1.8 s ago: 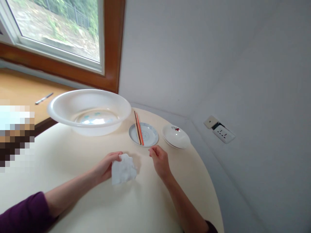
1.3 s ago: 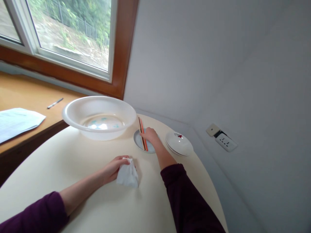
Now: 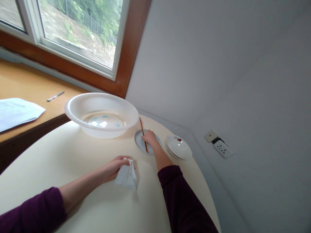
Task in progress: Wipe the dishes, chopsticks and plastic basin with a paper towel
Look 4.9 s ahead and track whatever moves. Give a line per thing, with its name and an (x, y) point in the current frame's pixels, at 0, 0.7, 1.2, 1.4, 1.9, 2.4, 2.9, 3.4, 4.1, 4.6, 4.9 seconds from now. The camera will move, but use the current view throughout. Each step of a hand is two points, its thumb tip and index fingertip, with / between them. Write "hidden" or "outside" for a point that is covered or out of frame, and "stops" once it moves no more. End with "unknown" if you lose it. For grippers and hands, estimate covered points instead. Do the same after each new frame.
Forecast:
white paper towel: (127, 175) (127, 175) (127, 174) (127, 174) (127, 175) (127, 175) (127, 175) (127, 175) (116, 168) (115, 167) (121, 170)
bunch of colored chopsticks: (144, 135) (165, 141) (183, 188) (182, 188) (181, 183) stops
small blue-patterned plate: (147, 142) (147, 142) (147, 142) (147, 142) (147, 142) (147, 142) (147, 142) (147, 142) (148, 142) (142, 155) (133, 172)
left hand: (132, 166)/(130, 164) (132, 165)/(130, 163) (132, 165)/(130, 163) (132, 165)/(130, 163) (132, 166)/(131, 163) (132, 165)/(130, 164) (132, 165)/(131, 163) (135, 167)/(130, 165) (124, 162)/(118, 164) (121, 162)/(115, 167) (125, 164)/(118, 166)
right hand: (142, 136)/(145, 135) (164, 145)/(165, 149) (184, 190)/(184, 192) (183, 189)/(182, 190) (180, 183)/(181, 184) (181, 182)/(180, 181) (183, 180)/(181, 180) (183, 178)/(182, 181) (146, 158)/(144, 150) (137, 172)/(131, 171) (131, 172)/(127, 171)

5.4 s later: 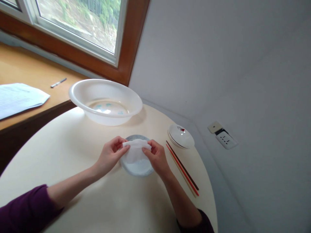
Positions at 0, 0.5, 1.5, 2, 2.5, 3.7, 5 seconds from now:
white paper towel: (136, 150) (136, 154) (131, 153) (133, 160) (143, 148) (141, 146) (139, 173)
left hand: (131, 146)/(126, 148) (125, 141)/(124, 142) (121, 143)/(124, 143) (122, 144)/(124, 142) (122, 143)/(124, 143) (123, 144)/(125, 143) (121, 146)/(124, 139)
right hand: (143, 147)/(144, 148) (140, 163)/(141, 157) (125, 166)/(121, 167) (135, 171)/(126, 171) (146, 152)/(144, 149) (145, 153)/(141, 146) (142, 180)/(140, 176)

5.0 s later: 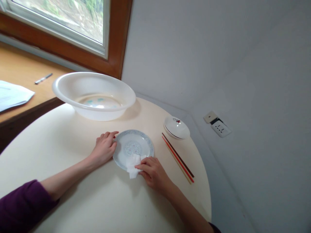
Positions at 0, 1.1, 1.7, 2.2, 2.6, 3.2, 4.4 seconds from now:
white paper towel: (134, 165) (129, 160) (147, 164) (133, 163) (137, 161) (137, 163) (134, 153)
small blue-patterned plate: (133, 150) (137, 147) (140, 151) (136, 148) (135, 146) (135, 146) (142, 143)
left hand: (114, 140)/(119, 133) (125, 162)/(126, 151) (122, 157)/(123, 153) (129, 163)/(123, 166) (138, 172)/(141, 164) (135, 170)/(134, 170) (130, 157)/(131, 158)
right hand: (138, 172)/(135, 168) (132, 167)/(130, 165) (154, 167)/(148, 168) (137, 169)/(133, 168) (133, 168)/(131, 167) (140, 174)/(145, 158) (153, 157)/(153, 157)

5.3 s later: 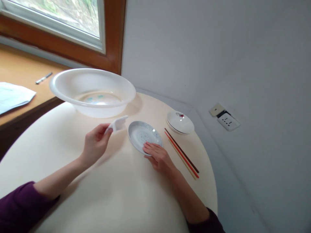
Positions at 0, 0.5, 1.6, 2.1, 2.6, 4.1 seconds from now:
white paper towel: (118, 124) (110, 120) (129, 135) (157, 164) (155, 150) (153, 151)
small blue-patterned plate: (145, 138) (130, 144) (149, 138) (142, 139) hidden (144, 141)
left hand: (113, 129)/(114, 128) (107, 130)/(107, 124) (127, 154)/(128, 133) (155, 193)/(164, 168) (156, 170)/(159, 145) (155, 172)/(159, 146)
right hand: (146, 156)/(140, 149) (137, 163)/(131, 155) (172, 138)/(166, 134) (164, 137)/(149, 142) unknown

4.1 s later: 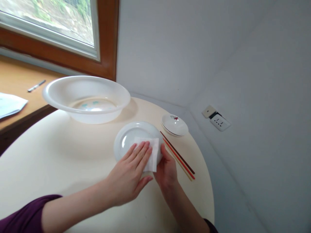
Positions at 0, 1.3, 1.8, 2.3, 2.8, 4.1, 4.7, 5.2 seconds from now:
white paper towel: (148, 155) (117, 158) (103, 140) stops
small blue-patterned plate: (138, 145) (143, 123) (135, 125) (137, 126) (138, 126) (135, 128) stops
left hand: (151, 175)/(153, 149) (117, 150)/(113, 161) (104, 135)/(104, 140) unknown
right hand: (160, 142)/(153, 140) (163, 136)/(158, 134) (135, 144)/(132, 140) (135, 139)/(133, 137) (135, 139)/(133, 136) (169, 132)/(172, 128) (168, 132)/(171, 136) (174, 129)/(174, 133)

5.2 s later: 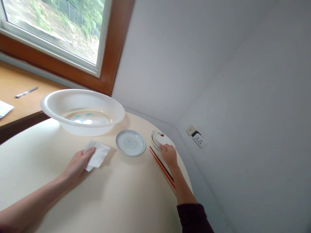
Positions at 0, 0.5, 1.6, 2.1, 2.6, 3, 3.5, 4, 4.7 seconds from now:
white paper towel: (97, 155) (95, 153) (94, 152) (105, 161) (123, 160) (118, 182) (113, 179) (123, 192) (115, 173)
white dish with red flowers: (163, 140) (141, 161) (120, 183) stops
left hand: (99, 149)/(98, 154) (96, 148)/(95, 154) (95, 145)/(94, 148) (104, 157)/(99, 167) (108, 166)/(112, 160) (107, 158)/(107, 155) (111, 164)/(112, 167) (109, 163)/(109, 169) (109, 163)/(106, 170)
right hand: (162, 145)/(162, 148) (148, 183)/(144, 178) (126, 208)/(124, 202) (136, 183)/(138, 165) (128, 162)/(130, 164) (125, 202)/(122, 196) (112, 186)/(106, 191) (127, 188)/(128, 192) (121, 171)/(117, 170)

